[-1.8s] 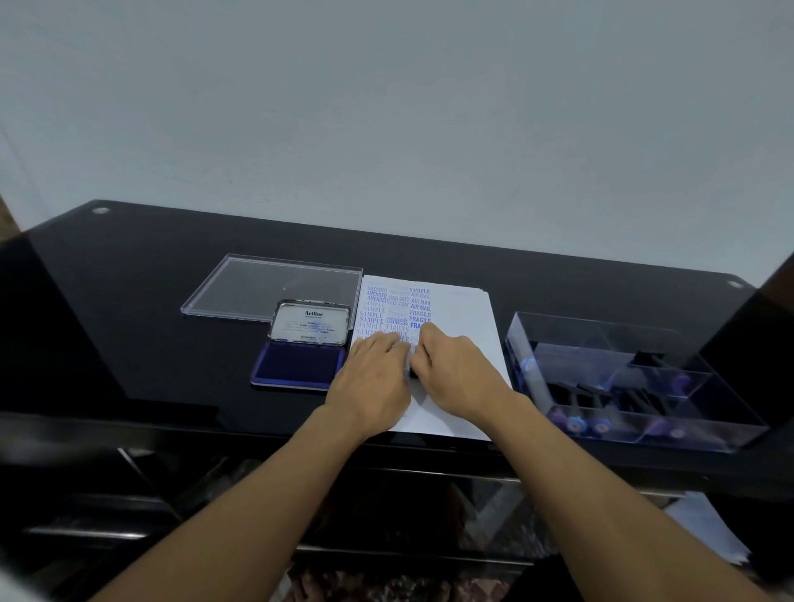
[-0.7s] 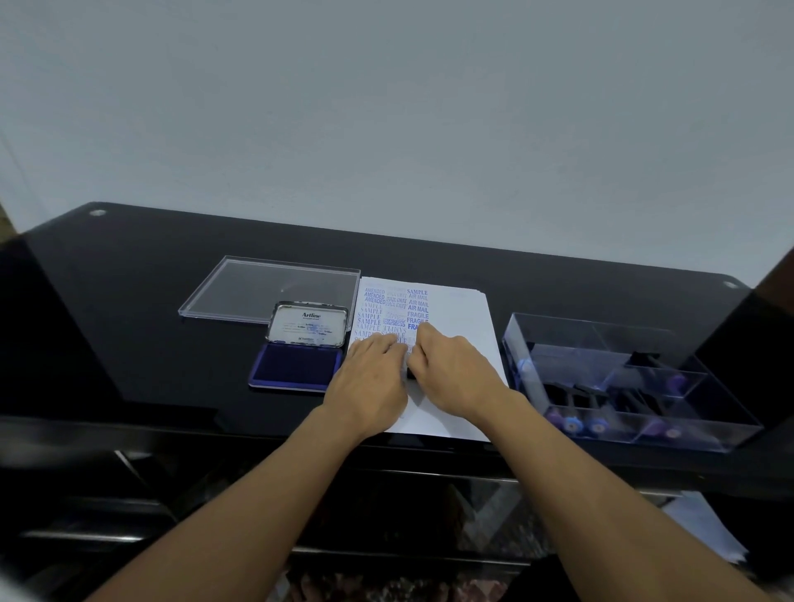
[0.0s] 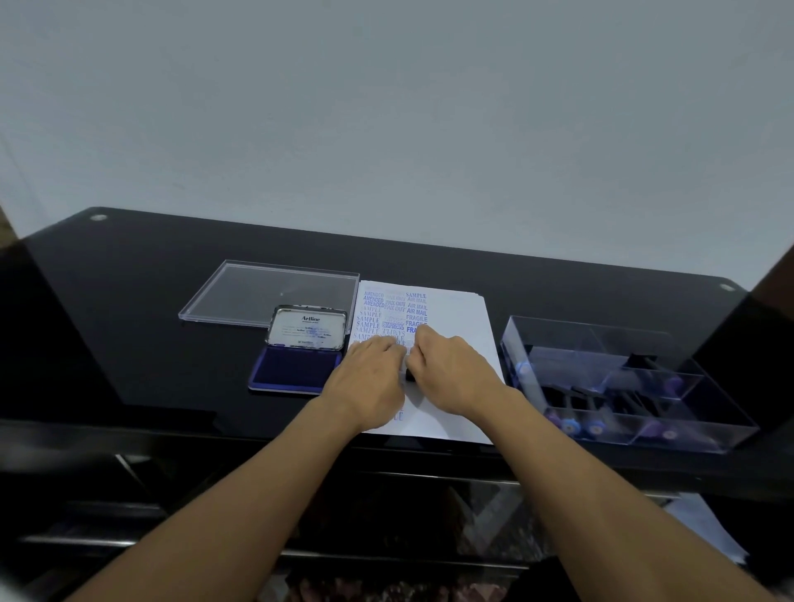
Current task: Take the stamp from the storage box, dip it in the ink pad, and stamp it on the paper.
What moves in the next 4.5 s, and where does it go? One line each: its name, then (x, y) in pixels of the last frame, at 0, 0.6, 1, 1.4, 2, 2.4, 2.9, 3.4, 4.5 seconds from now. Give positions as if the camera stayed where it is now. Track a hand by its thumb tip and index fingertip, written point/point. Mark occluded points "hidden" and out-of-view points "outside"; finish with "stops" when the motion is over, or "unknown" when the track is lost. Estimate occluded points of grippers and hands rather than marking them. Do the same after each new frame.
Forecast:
black rubber stamp with blue top: (409, 374) (447, 318) (455, 295) (453, 294) (333, 333) (322, 339) hidden hidden hidden
left hand: (383, 376)/(397, 373) (373, 301)/(383, 283) (375, 275)/(385, 257) (368, 273)/(377, 254) (248, 318)/(262, 300) (230, 355)/(237, 329) (232, 358)/(242, 336) stops
right hand: (415, 345)/(426, 357) (447, 292)/(448, 305) (453, 267)/(460, 275) (451, 267)/(456, 275) (335, 313)/(344, 320) (317, 345)/(318, 348) (307, 349)/(316, 351) stops

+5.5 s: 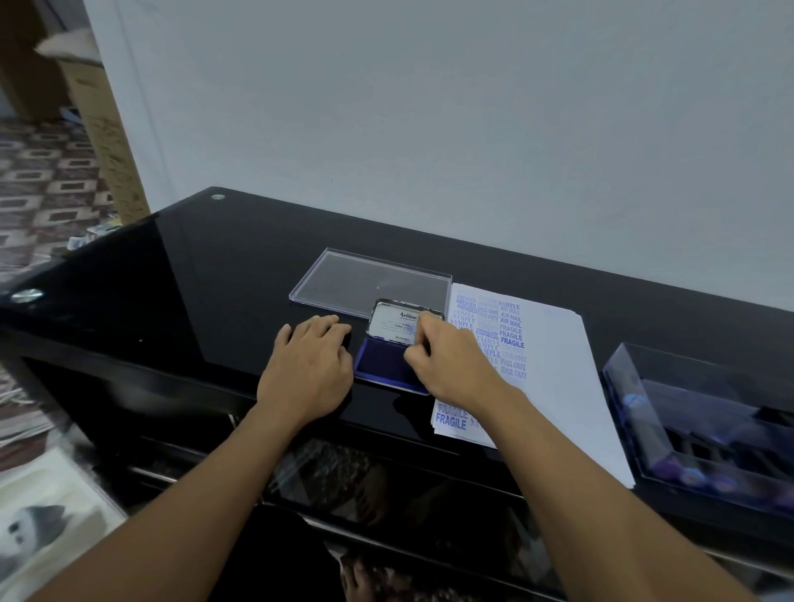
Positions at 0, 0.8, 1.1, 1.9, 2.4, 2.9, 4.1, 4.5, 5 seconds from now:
black rubber stamp with blue top: hidden hidden hidden hidden hidden hidden (524, 351) (534, 385) (525, 395)
left hand: (340, 343)/(346, 321) (340, 343)/(346, 322) (339, 344)/(345, 322) (340, 344)/(346, 322) (339, 344)/(346, 322) (338, 343)/(346, 322) (467, 314)/(471, 298) (493, 350)/(501, 334) (484, 363)/(497, 347)
right hand: (418, 344)/(424, 352) (408, 343)/(416, 346) (419, 346)/(425, 353) (417, 343)/(422, 350) (413, 344)/(421, 348) (410, 341)/(417, 344) (525, 332)/(540, 337) (538, 365)/(546, 375) (521, 372)/(536, 382)

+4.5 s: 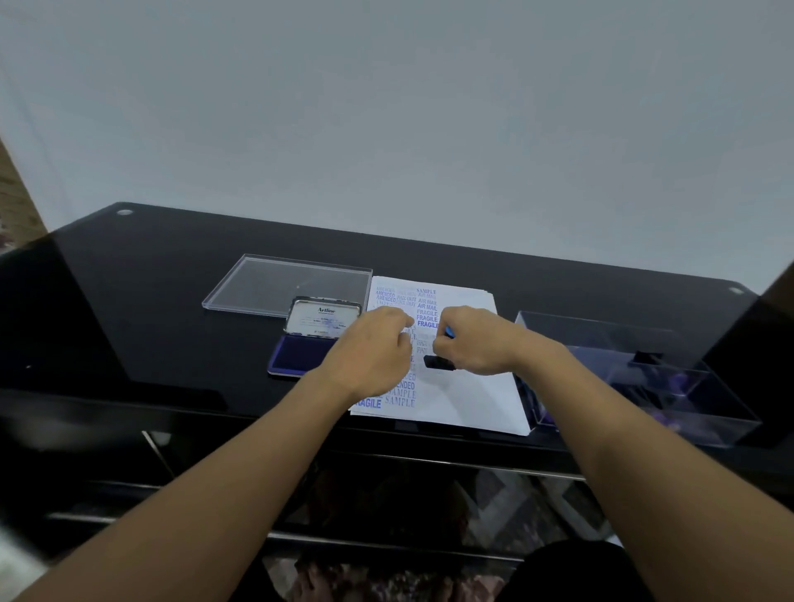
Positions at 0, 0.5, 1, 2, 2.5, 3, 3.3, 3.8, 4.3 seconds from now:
black rubber stamp with blue top: (439, 357) (434, 368) (427, 373) (421, 376) stops
left hand: (399, 330)/(409, 316) (396, 345)/(410, 329) (399, 360)/(411, 358) (397, 371)/(409, 365) (399, 369)/(412, 365) (404, 366)/(412, 358) (400, 369)/(412, 366) stops
right hand: (440, 339)/(450, 348) (429, 348)/(442, 355) (426, 351)/(438, 358) (424, 354)/(436, 358) (424, 351)/(435, 356) (426, 351)/(436, 356) (423, 358)/(433, 360) (425, 350)/(435, 356) (426, 351)/(436, 356)

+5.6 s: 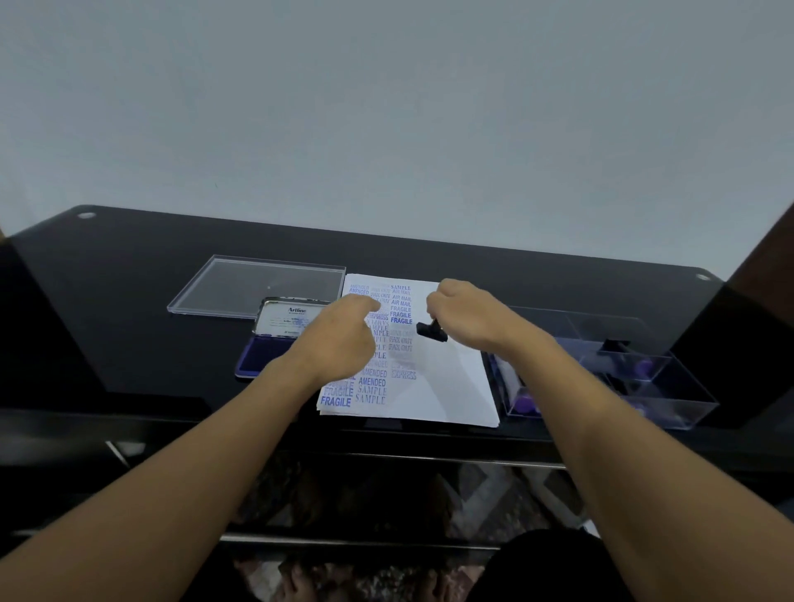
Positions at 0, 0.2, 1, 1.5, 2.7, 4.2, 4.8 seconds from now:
black rubber stamp with blue top: (433, 328) (441, 324) (437, 315) (358, 308) hidden hidden hidden
left hand: (352, 322)/(376, 297) (354, 312)/(371, 290) (337, 304)/(348, 286) (252, 313)/(266, 291) (212, 355)/(230, 328) stops
right hand: (437, 297)/(435, 314) (445, 296)/(444, 311) (438, 296)/(437, 307) (359, 285)/(360, 300) (299, 328)/(310, 333) (288, 329)/(292, 330) (293, 329)/(296, 332)

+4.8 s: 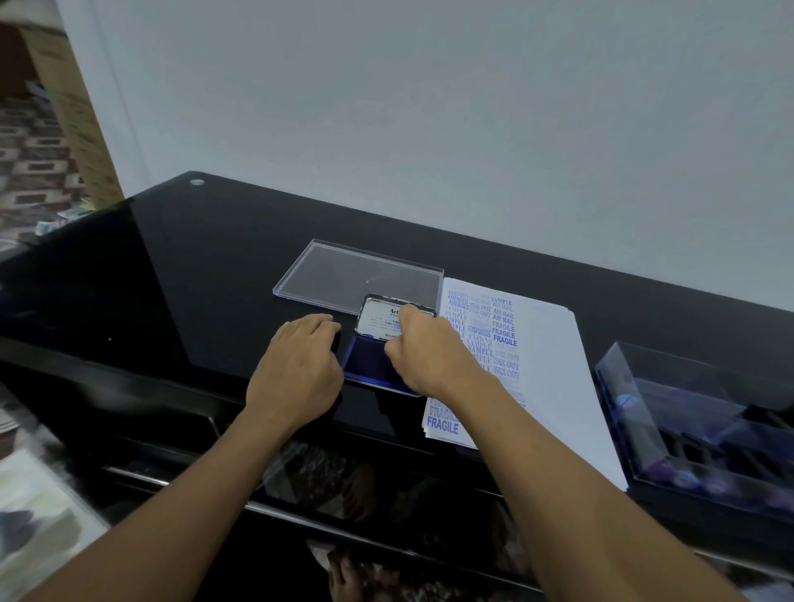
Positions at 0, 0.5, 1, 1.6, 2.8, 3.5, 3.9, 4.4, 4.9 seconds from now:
black rubber stamp with blue top: hidden hidden hidden hidden hidden hidden hidden (461, 346) (537, 389)
left hand: (318, 349)/(331, 319) (317, 351)/(330, 323) (318, 347)/(331, 318) (319, 349)/(332, 319) (318, 349)/(331, 322) (318, 350)/(332, 321) (316, 349)/(333, 321) (359, 307)/(386, 291) (475, 359)/(492, 339)
right hand: (403, 336)/(410, 342) (396, 337)/(403, 337) (398, 335)/(405, 340) (405, 336)/(411, 343) (404, 335)/(412, 343) (405, 334)/(410, 343) (396, 332)/(404, 335) (473, 343)/(487, 362) (539, 374)/(556, 370)

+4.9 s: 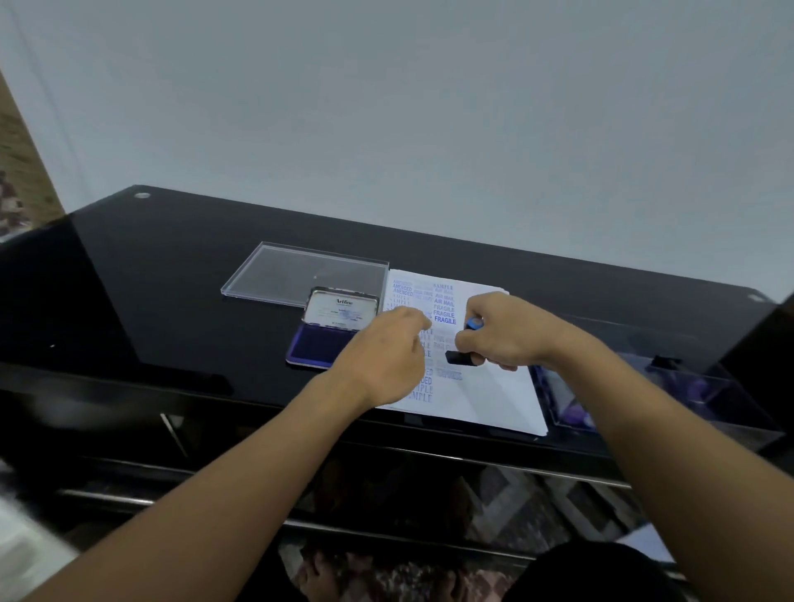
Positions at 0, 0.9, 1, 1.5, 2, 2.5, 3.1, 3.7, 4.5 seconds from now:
black rubber stamp with blue top: (463, 354) (449, 373) (449, 374) (441, 381) hidden hidden hidden (439, 380) (441, 379)
left hand: (408, 333)/(425, 316) (410, 378)/(426, 359) (410, 379)/(427, 361) (411, 376)/(429, 364) (412, 377)/(431, 365) (411, 380)/(432, 366) (414, 376)/(433, 364) (410, 378)/(433, 359) (413, 377)/(431, 352)
right hand: (463, 341)/(477, 335) (443, 356)/(453, 355) (442, 358)/(452, 355) (439, 360)/(450, 361) (438, 357)/(451, 362) (440, 354)/(452, 361) (439, 357)/(450, 360) (438, 348)/(452, 359) (438, 349)/(452, 359)

